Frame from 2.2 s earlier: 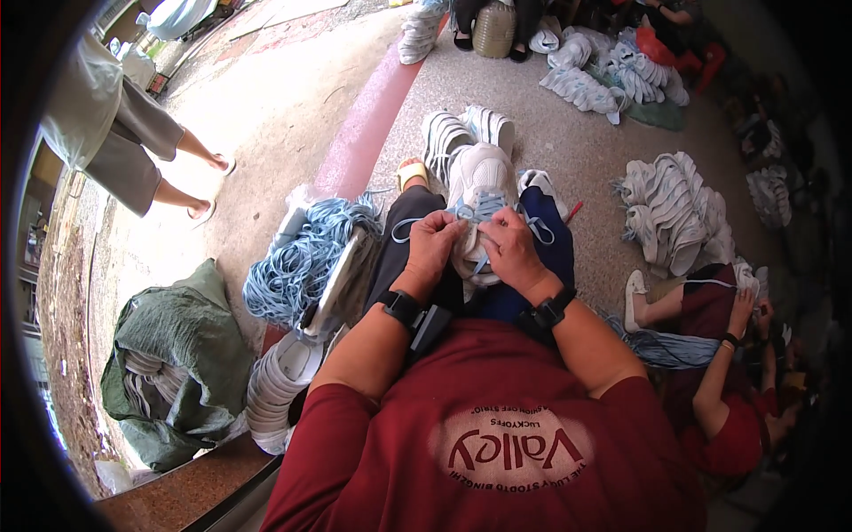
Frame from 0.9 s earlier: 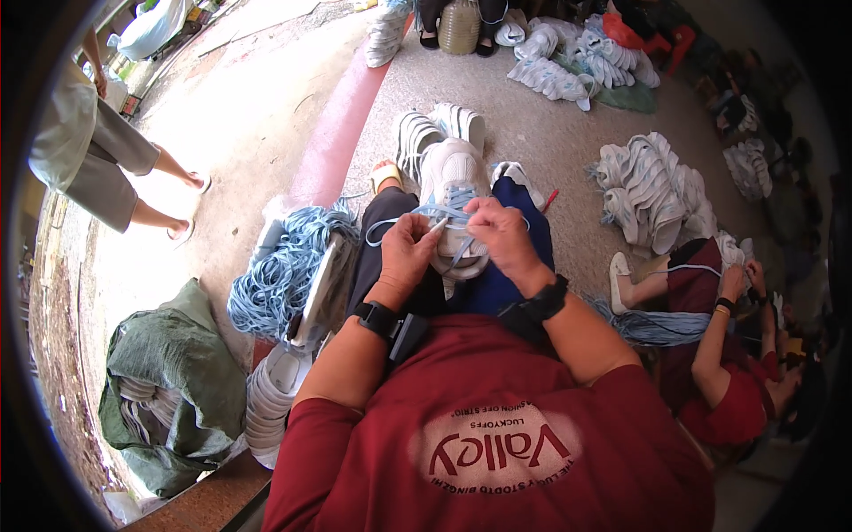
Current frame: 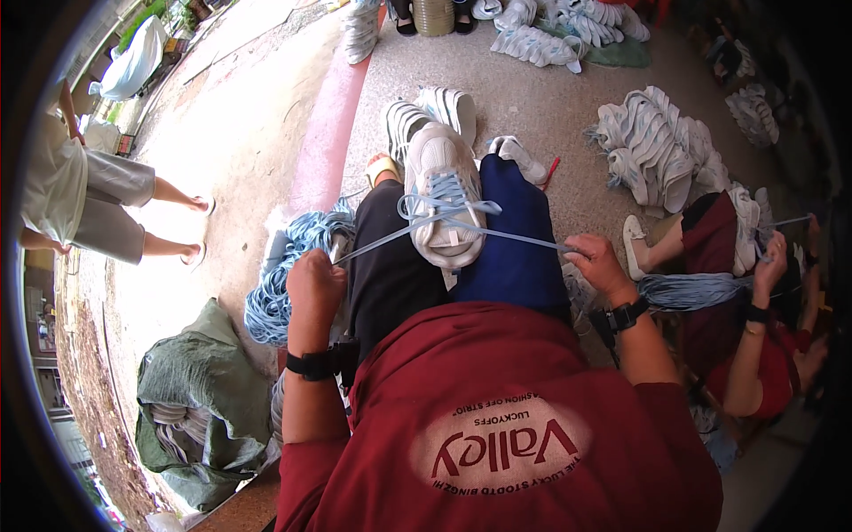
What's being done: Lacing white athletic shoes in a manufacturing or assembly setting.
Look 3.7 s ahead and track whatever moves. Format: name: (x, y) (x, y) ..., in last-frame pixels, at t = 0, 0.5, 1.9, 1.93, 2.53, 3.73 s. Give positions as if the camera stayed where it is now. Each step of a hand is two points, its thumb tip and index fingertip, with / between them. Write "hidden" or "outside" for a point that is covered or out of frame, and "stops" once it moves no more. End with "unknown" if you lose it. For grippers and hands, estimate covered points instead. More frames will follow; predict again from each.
light blue shoelace: (445, 205) (445, 203) (449, 189) (450, 190) (452, 188) (444, 186)
left hand: (332, 264)/(329, 266) (327, 283)/(329, 276) (454, 226)/(459, 220) (452, 226)/(457, 220) (450, 231)/(446, 244) (467, 213)/(457, 207)
right hand: (571, 249)/(570, 244) (609, 249)/(609, 245) (479, 202)/(486, 206) (479, 202)/(487, 207) (475, 207)/(484, 207) (472, 211)/(476, 215)

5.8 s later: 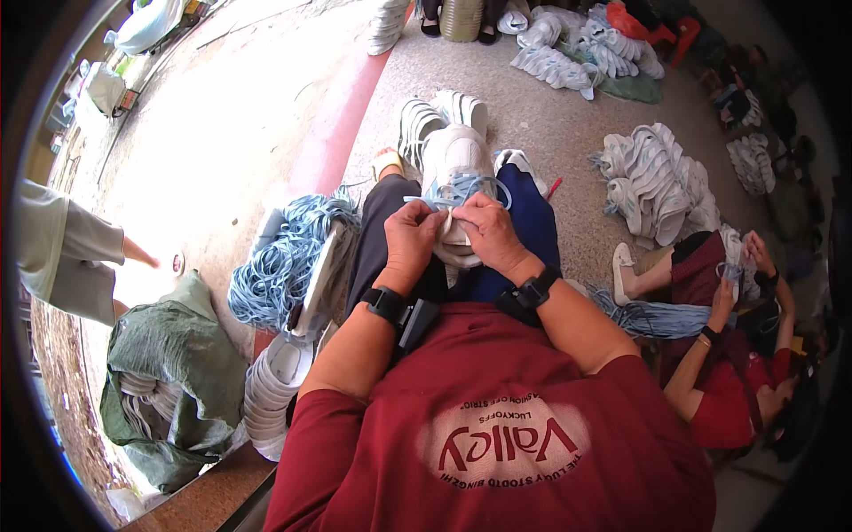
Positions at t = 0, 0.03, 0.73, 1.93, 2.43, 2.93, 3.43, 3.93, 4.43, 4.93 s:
white shoe uppers with blue stripes: (458, 186) (458, 186) (460, 196) (469, 191) (464, 194) (482, 182) (536, 173) (552, 176) (545, 197) (459, 181)
light blue shoelace: (461, 190) (461, 190) (463, 196) (483, 187) (475, 200) (484, 166) (528, 160) (576, 155) (561, 181) (460, 173)
white shoe uppers with blue stripes: hidden hidden hidden hidden hidden hidden (446, 185) (461, 188) (462, 185) (386, 149)
left hand: (442, 213)/(434, 220) (443, 214)/(434, 221) (436, 218)/(427, 206) (432, 220)/(432, 218) (427, 214)/(428, 213) (456, 228)/(435, 215) (474, 221)/(475, 205) (456, 219)/(466, 199) (459, 234)/(463, 211) (400, 205)/(381, 178)
right hand: (463, 223)/(455, 214) (463, 223)/(456, 213) (467, 273)/(469, 275) (474, 262)/(475, 251) (469, 273)/(464, 260) (491, 248)/(483, 220) (547, 212)/(550, 202) (563, 246)/(568, 230) (543, 253)/(553, 234) (447, 238)/(443, 222)

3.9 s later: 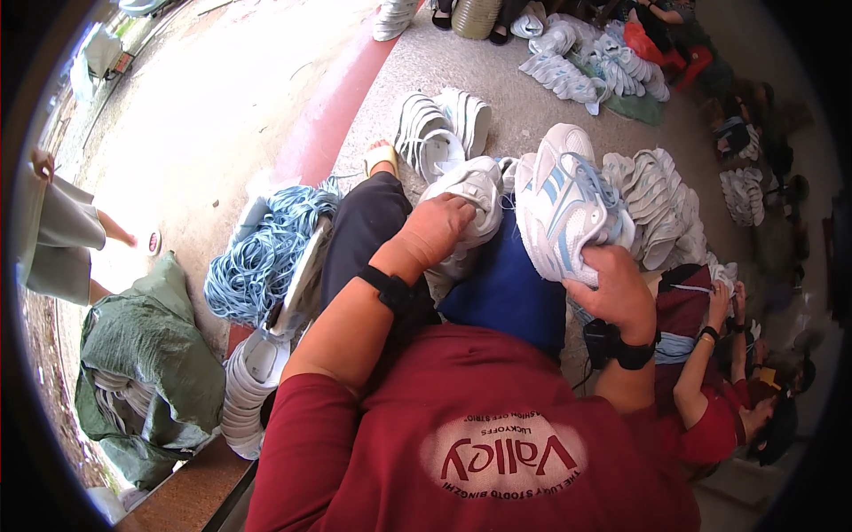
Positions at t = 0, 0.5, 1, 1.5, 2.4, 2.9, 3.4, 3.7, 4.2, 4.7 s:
white shoe uppers with blue stripes: (570, 207) (557, 227) (465, 194) hidden hidden hidden hidden hidden hidden hidden
light blue shoelace: (598, 190) (576, 213) (467, 186) hidden hidden hidden hidden hidden hidden hidden
white shoe uppers with blue stripes: (467, 202) (469, 199) (401, 160) (472, 196) (467, 203) stops
light blue shoelace: hidden hidden hidden hidden hidden hidden hidden (301, 230) (335, 281) (421, 268)
left hand: (458, 234)/(471, 214) (458, 250)/(466, 226) (409, 224)/(390, 191) (469, 275)/(476, 260) (457, 217)/(453, 191) (306, 238)/(297, 226) (304, 224)/(301, 225) (307, 236)/(305, 239) (429, 312)/(424, 304) (282, 253)/(278, 256)
right hand: (571, 282)/(578, 265) (548, 284)/(561, 267) (446, 253)/(444, 236) (502, 207)/(508, 196) (482, 249)/(490, 210) (557, 249)/(559, 237) (558, 250)/(561, 239) (552, 245)/(557, 232) (435, 305)/(425, 304) (524, 291)/(522, 293)

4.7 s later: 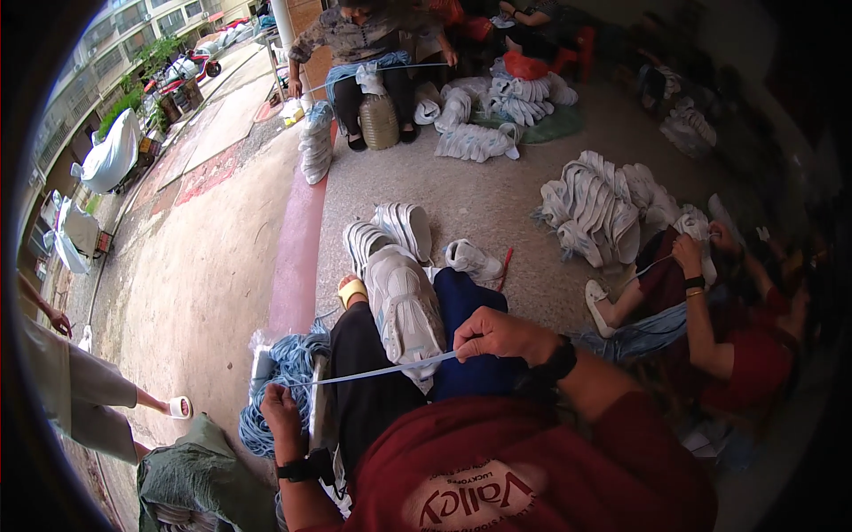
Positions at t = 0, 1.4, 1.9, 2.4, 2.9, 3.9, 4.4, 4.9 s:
light blue shoelace: (386, 370) (348, 367) (396, 311) (399, 309) (403, 306) (395, 309) stops
left hand: (287, 391)/(284, 394) (382, 306)/(387, 310) (389, 318)/(389, 319) (390, 318)/(386, 319) (395, 311)/(390, 309) (386, 322)/(380, 321) (377, 323)/(372, 320) (376, 323)/(370, 321)
right hand: (459, 358)/(461, 360) (410, 308)/(422, 305) (408, 309)/(422, 304) (410, 307)/(420, 303) (413, 309)/(418, 304) (424, 303)/(422, 300) (424, 306)/(420, 304) (416, 306)/(411, 303)

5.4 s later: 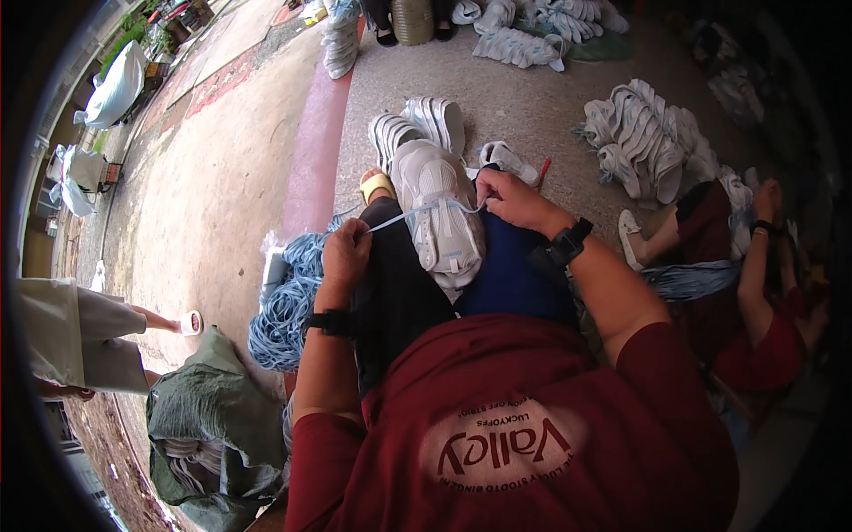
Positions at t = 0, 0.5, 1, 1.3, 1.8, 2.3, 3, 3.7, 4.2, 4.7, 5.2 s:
light blue shoelace: (431, 205) (431, 205) (438, 193) (435, 197) (440, 197) (437, 203) (442, 209) (432, 202) (437, 204) (370, 251) (377, 250)
left hand: (369, 234)/(365, 231) (308, 247)/(307, 246) (196, 303)/(202, 303) (170, 373)/(176, 372) (195, 439)/(199, 440) (313, 342)/(315, 352) (443, 237)/(450, 228) (433, 220)/(442, 205) (438, 225)/(445, 206) (441, 210)/(443, 202) (450, 205)/(442, 199)
right hand: (489, 203)/(485, 199) (535, 185)/(538, 190) (569, 243)/(568, 246) (520, 250)/(519, 255) (525, 280)/(525, 289) (593, 266)/(594, 276) (463, 194)/(470, 199) (444, 190)/(453, 188) (458, 215)/(456, 201) (455, 200)/(453, 194) (461, 197)/(459, 196)

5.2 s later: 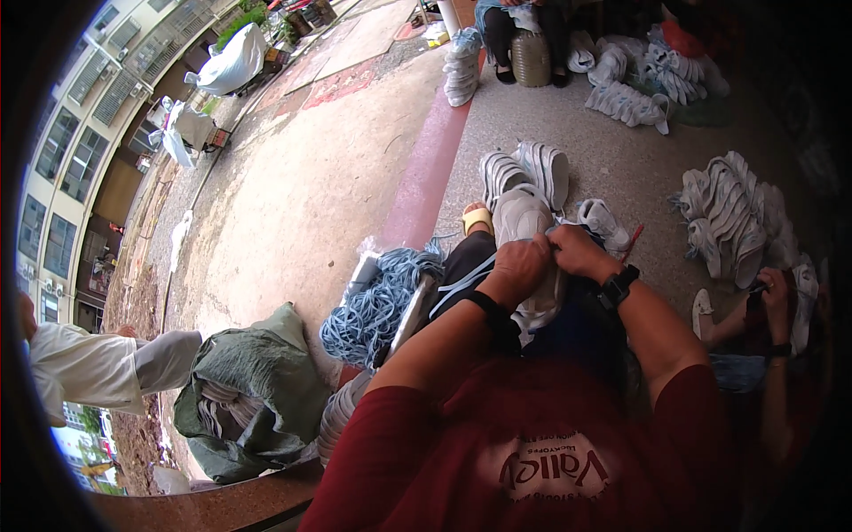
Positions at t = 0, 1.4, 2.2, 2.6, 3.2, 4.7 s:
white shoe uppers with blue stripes: (527, 246) (511, 260) (511, 260) (522, 258) stops
light blue shoelace: (466, 279) (506, 266) (501, 263) (519, 253) stops
left hand: (540, 255)/(534, 248) (542, 324)/(545, 309) (391, 264)/(397, 276) (512, 260)/(508, 267) (504, 235)/(501, 240) (514, 254)/(515, 247)
right hand: (552, 249)/(550, 248) (543, 290)/(528, 298) (548, 274)/(548, 262) (535, 264)/(528, 243) (530, 243)/(527, 234) (529, 252)/(531, 246)

